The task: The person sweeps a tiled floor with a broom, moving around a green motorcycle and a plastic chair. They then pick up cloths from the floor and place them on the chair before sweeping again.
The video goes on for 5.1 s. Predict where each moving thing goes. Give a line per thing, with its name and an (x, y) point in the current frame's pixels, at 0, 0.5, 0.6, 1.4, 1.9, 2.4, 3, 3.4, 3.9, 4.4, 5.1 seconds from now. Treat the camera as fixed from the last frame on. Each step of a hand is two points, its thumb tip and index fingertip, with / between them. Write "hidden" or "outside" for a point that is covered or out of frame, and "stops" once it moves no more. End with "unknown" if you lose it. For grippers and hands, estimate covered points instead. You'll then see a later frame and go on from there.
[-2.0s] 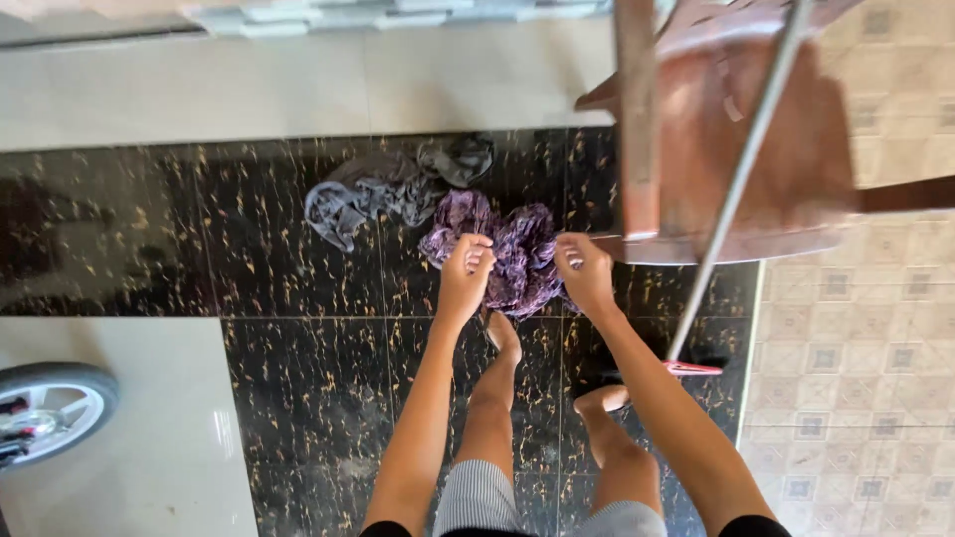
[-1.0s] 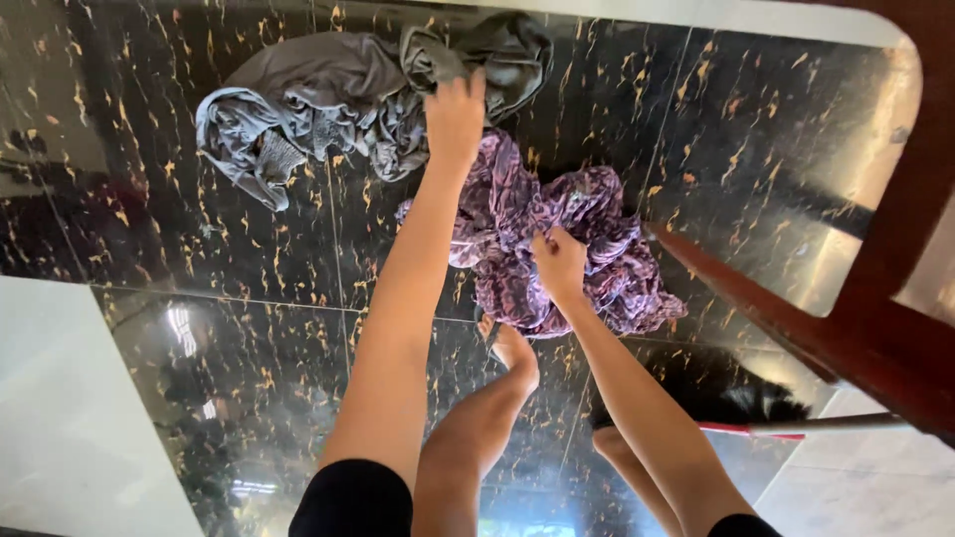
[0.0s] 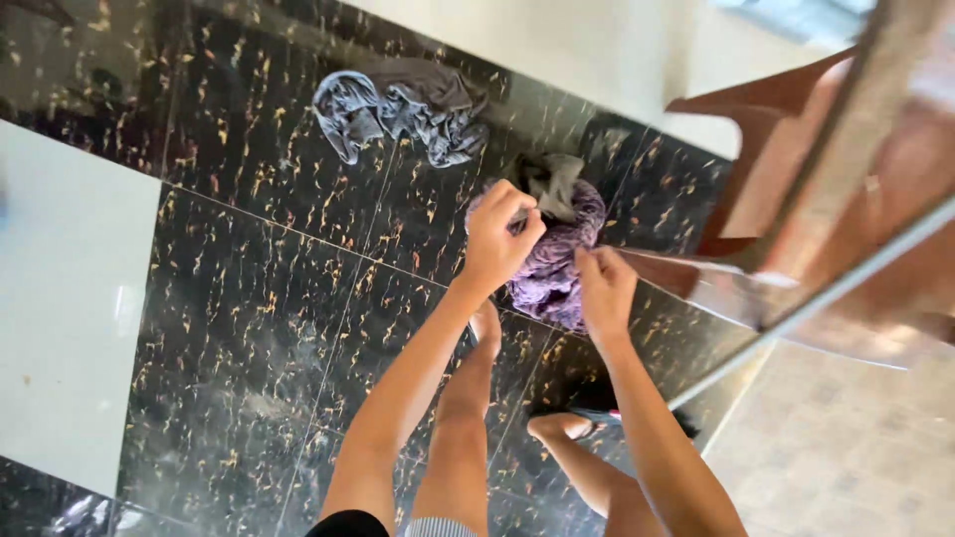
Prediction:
purple patterned cloth: (555, 265) outside outside hidden hidden hidden hidden hidden hidden outside outside
dark olive cloth: (551, 183) (552, 435) hidden hidden hidden hidden hidden hidden hidden outside outside
gray cloth: (400, 110) (400, 110) (400, 110) (400, 110) (400, 110) (400, 110) (400, 110) (400, 110) (400, 110) (400, 110) (382, 127)
right hand: (577, 257)/(577, 278) outside outside unknown

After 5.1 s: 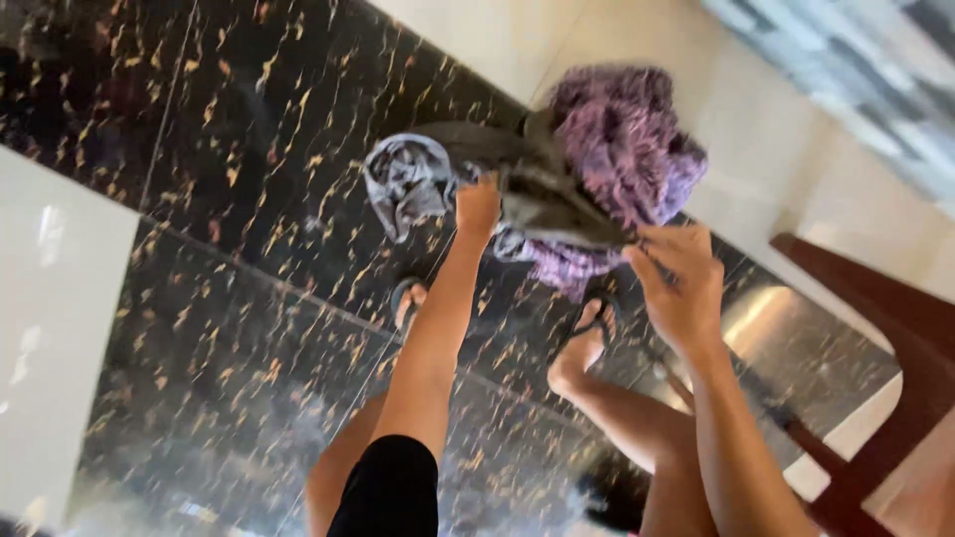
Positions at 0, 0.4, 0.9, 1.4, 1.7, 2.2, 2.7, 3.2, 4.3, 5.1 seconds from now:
purple patterned cloth: (624, 157) (658, 164) hidden hidden hidden hidden hidden hidden hidden hidden
dark olive cloth: (555, 194) (565, 174) (577, 160) hidden hidden hidden hidden hidden hidden hidden
right hand: (630, 242)/(640, 263) (664, 254)/(677, 280) unknown

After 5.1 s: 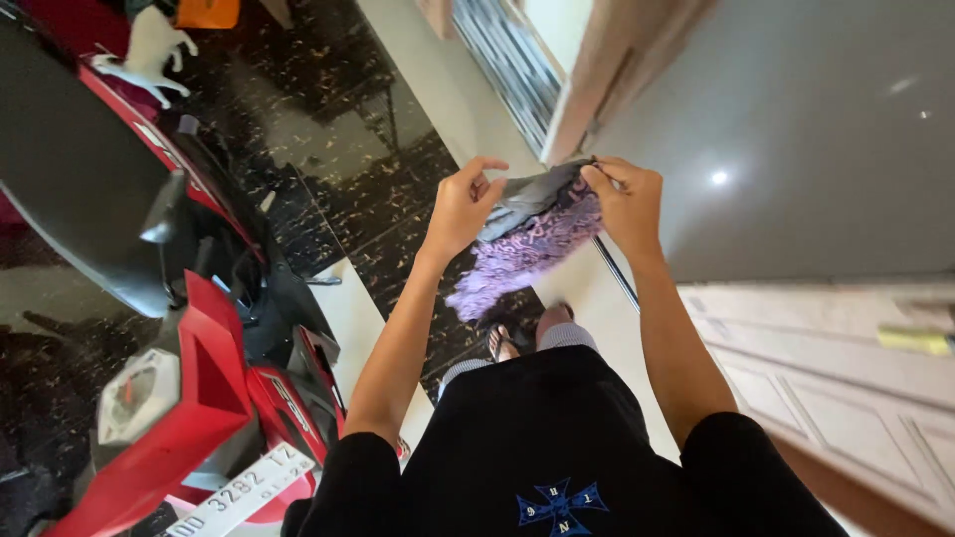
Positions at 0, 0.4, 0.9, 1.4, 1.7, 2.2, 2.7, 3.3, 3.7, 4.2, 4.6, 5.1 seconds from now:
purple patterned cloth: (530, 251) (429, 85) (404, 33) (500, 175) (500, 175) (500, 175) (500, 175) hidden hidden hidden hidden hidden
gray cloth: (525, 198) (405, 38) outside (340, 9) (340, 9) hidden hidden hidden hidden hidden hidden hidden
left hand: (499, 183)/(507, 169) (383, 55)/(385, 38) outside outside outside (231, 97)/(225, 87) (349, 508)/(332, 511) outside outside outside outside outside
right hand: (584, 171)/(588, 178) (437, 20)/(437, 17) outside (418, 20)/(417, 14) outside (258, 22)/(247, 27) (298, 454)/(295, 467) outside outside outside outside outside

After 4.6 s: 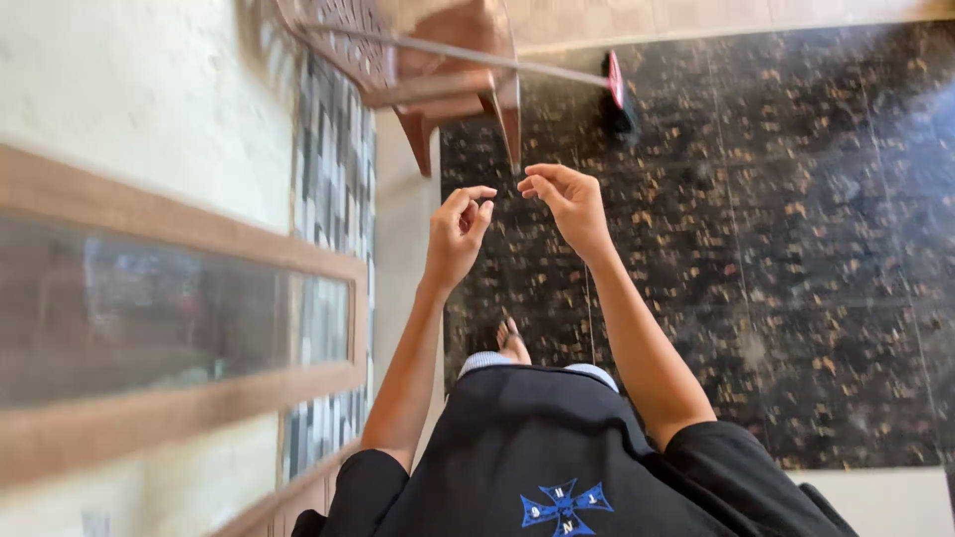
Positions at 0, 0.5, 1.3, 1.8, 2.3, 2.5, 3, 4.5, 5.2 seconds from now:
brown plastic armchair: (425, 60) (425, 60) (425, 60) outside outside outside outside outside outside
broom with pink head: (477, 58) (477, 58) (451, 62) (470, 49) outside outside outside outside outside
left hand: (488, 203)/(496, 195) outside outside outside outside outside outside outside outside
right hand: (535, 179)/(525, 171) outside outside outside outside outside outside outside outside

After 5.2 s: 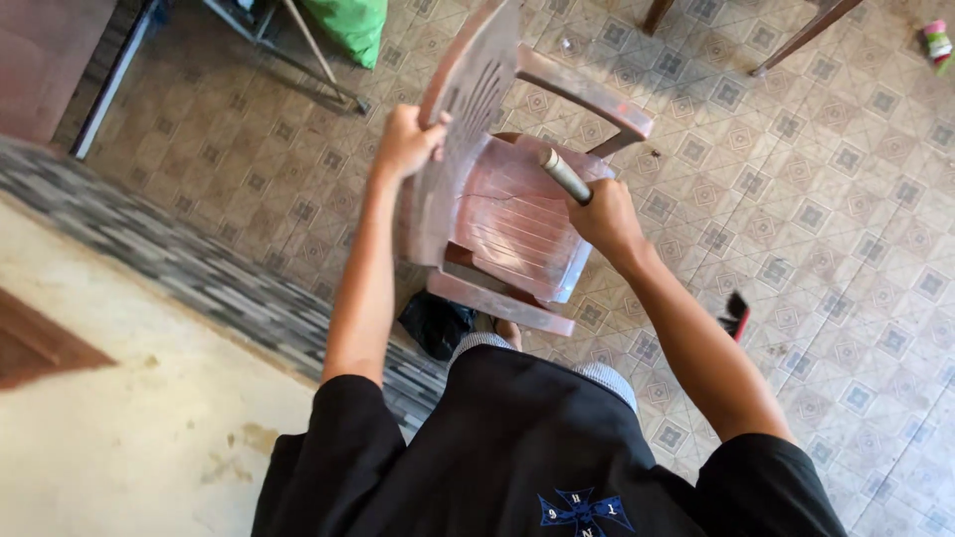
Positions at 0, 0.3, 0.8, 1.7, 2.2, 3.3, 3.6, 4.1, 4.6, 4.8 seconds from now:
brown plastic armchair: (500, 186) (459, 167) (424, 164) (415, 185) (415, 185) hidden hidden hidden hidden hidden
broom with pink head: (571, 182) (573, 164) (449, 139) (433, 179) (758, 339) outside outside outside outside outside
left hand: (449, 117)/(445, 138) (353, 84)/(346, 84) (303, 110)/(266, 78) (404, 131)/(413, 161) (925, 291)/(887, 310) outside outside outside outside outside
right hand: (568, 204)/(580, 214) (565, 184)/(575, 198) (460, 164)/(465, 175) (432, 204)/(450, 203) (701, 352)/(700, 359) outside outside outside outside outside

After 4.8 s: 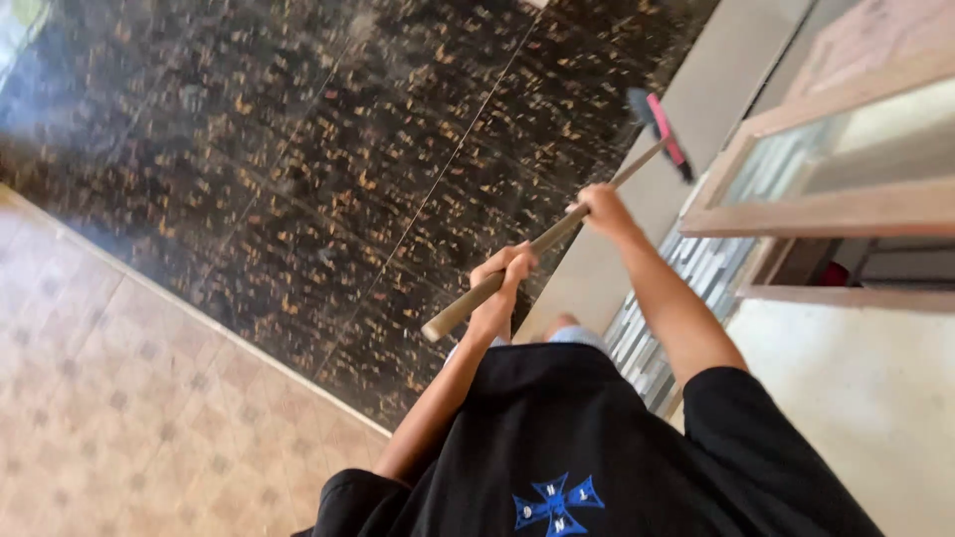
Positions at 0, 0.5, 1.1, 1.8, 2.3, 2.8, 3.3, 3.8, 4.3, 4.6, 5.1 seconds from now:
broom with pink head: (555, 233) (605, 127) (556, 160) (542, 262) (441, 467) (598, 323) (575, 410) (624, 340) (485, 536) (534, 410) (641, 253)
left hand: (525, 260)/(528, 282) (606, 121)/(610, 134) (589, 99)/(600, 134) (535, 289)/(544, 301) outside (599, 375)/(598, 392) (593, 459)/(600, 471) (625, 397)/(623, 410) outside (513, 486)/(523, 487) (660, 281)/(656, 293)
right hand: (569, 216)/(587, 217) (598, 133)/(616, 129) (529, 190)/(548, 187) (555, 243)/(553, 239) (459, 402)/(472, 396) (609, 289)/(608, 287) (559, 378)/(572, 384) (628, 304)/(628, 299) (489, 471)/(516, 472) (552, 355)/(558, 356) (637, 240)/(635, 232)

